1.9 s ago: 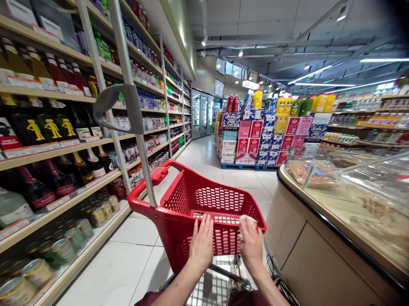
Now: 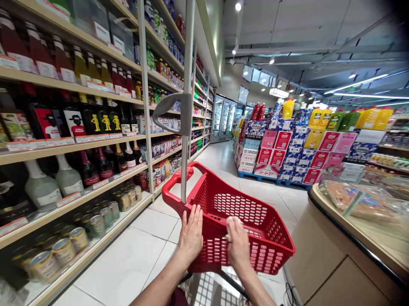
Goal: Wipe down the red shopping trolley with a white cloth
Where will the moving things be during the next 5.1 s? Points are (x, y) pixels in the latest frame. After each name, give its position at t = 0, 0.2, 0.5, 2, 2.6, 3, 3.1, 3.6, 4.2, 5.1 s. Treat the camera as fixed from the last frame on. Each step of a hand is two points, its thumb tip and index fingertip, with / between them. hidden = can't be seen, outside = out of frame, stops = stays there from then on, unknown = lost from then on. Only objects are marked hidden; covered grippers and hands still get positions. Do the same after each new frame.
red shopping trolley: (227, 221) (228, 222) (230, 224) (223, 210) (234, 223) (229, 224) (229, 225) (225, 245) (226, 246) (232, 241)
white cloth: (231, 224) (224, 219) (202, 211) (252, 224) (273, 219) (272, 219) (274, 218) (269, 229) (262, 222) (241, 221)
left hand: (197, 232)/(202, 210) (192, 231)/(197, 209) (188, 230)/(193, 209) (244, 232)/(241, 217) (241, 224)/(241, 209) (243, 232)/(240, 213) (244, 235)/(241, 215) (242, 256)/(245, 229) (207, 249)/(216, 222) (206, 244)/(213, 217)
right hand: (236, 237)/(229, 219) (227, 236)/(219, 218) (207, 226)/(199, 209) (254, 232)/(247, 215) (276, 224)/(265, 209) (267, 230)/(265, 211) (272, 233)/(267, 213) (288, 239)/(272, 218) (275, 232)/(261, 212) (265, 234)/(252, 215)

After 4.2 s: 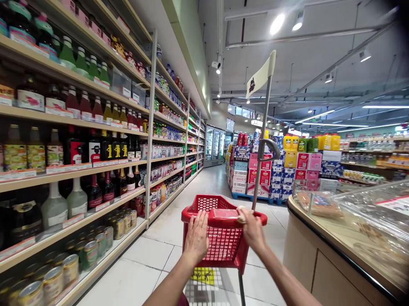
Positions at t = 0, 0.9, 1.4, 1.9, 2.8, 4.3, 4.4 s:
white cloth: (242, 215) (226, 214) (247, 212) (229, 210) (226, 213) (226, 212) (240, 218)
left hand: (204, 235)/(209, 214) (203, 233)/(208, 212) (204, 233)/(207, 213) (203, 233)/(207, 213) (216, 215)/(222, 206) (225, 216)/(230, 211) (230, 219)/(234, 213)
right hand: (250, 220)/(241, 208) (243, 221)/(234, 209) (246, 216)/(237, 205) (236, 217)/(227, 205) (251, 230)/(242, 214) (248, 236)/(240, 219) (250, 234)/(243, 218)

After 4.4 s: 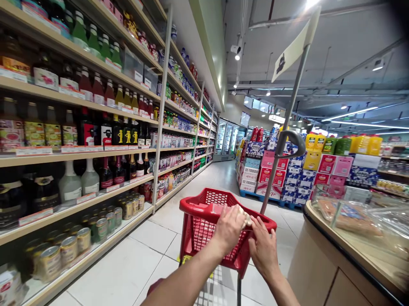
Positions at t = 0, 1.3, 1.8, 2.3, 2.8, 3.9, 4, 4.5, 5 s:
red shopping trolley: (220, 229) (225, 228) (225, 230) (223, 228) (226, 228) (226, 227) (226, 225) (226, 225) (224, 216)
white cloth: (245, 219) (212, 199) (221, 203) (254, 220) (231, 203) (230, 203) (209, 196) (210, 197) (230, 207)
left hand: (233, 219)/(239, 212) (216, 206)/(223, 202) (221, 209)/(229, 206) (243, 218)/(248, 215) (231, 207)/(238, 207) (222, 206)/(230, 205) (214, 201)/(222, 200) (206, 196)/(211, 196) (225, 210)/(231, 205)
right hand: (255, 238)/(249, 219) (256, 228)/(253, 214) (256, 225)/(253, 213) (263, 226)/(265, 212) (261, 225)/(262, 211) (251, 222)/(249, 208) (253, 222)/(251, 208) (244, 223)/(243, 210) (244, 211)/(240, 203)

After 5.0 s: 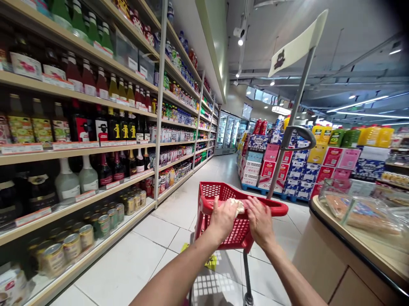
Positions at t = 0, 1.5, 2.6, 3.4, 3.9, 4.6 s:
red shopping trolley: (230, 217) (218, 219) (232, 224) (237, 228) (232, 225) (229, 223)
white cloth: (237, 207) (277, 217) (279, 219) (297, 224) (288, 216) (280, 213)
left hand: (232, 210)/(238, 205) (227, 233)/(231, 214) (247, 251)/(250, 224) (224, 242)/(228, 222) (218, 241)/(220, 220) (210, 240)/(217, 222)
right hand: (252, 211)/(247, 202) (281, 222)/(283, 213) (290, 226)/(281, 219) (306, 239)/(291, 228) (293, 232)/(281, 220) (288, 225)/(277, 215)

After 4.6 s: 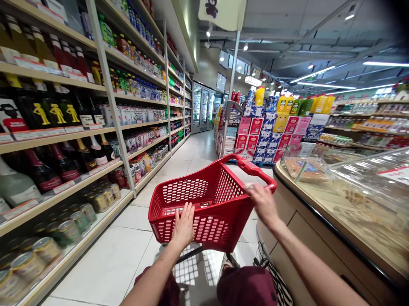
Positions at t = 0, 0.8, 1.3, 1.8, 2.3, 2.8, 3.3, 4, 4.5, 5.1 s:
white cloth: (250, 188) (263, 201) (255, 206) (254, 188) (241, 191) (239, 192) (189, 209) (165, 242) (185, 217) (209, 225)
left hand: (188, 226)/(194, 207) (221, 231)/(228, 212) (227, 230)/(234, 211) (225, 224)/(228, 205) unknown
right hand: (256, 197)/(247, 190) (264, 215)/(258, 207) (258, 218)/(252, 211) (260, 198)/(253, 191) (248, 203)/(240, 197) (240, 204)/(232, 196) (196, 220)/(188, 214) (166, 245)/(160, 242) (189, 233)/(182, 226) (214, 230)/(208, 222)

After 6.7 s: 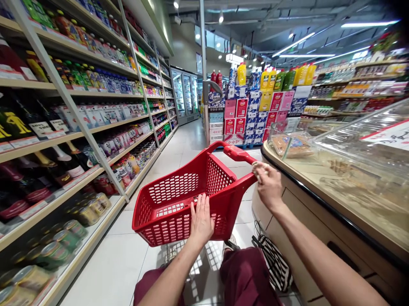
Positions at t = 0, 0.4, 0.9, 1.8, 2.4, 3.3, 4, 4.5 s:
white cloth: (258, 168) (244, 169) (237, 171) (232, 177) (240, 171) (213, 187) (204, 193) (210, 190)
left hand: (207, 216)/(208, 197) (206, 217)/(208, 196) (204, 218)/(207, 198) (205, 218)/(207, 198) (198, 221)/(199, 200) (193, 224)/(194, 203) (186, 227)/(186, 206) (181, 229)/(180, 209)
right hand: (260, 179)/(255, 171) (249, 175)/(243, 170) (244, 179)/(237, 173) (241, 187)/(232, 177) (238, 189)/(229, 179) (228, 197)/(216, 187) (218, 203)/(206, 193) (212, 206)/(202, 196)

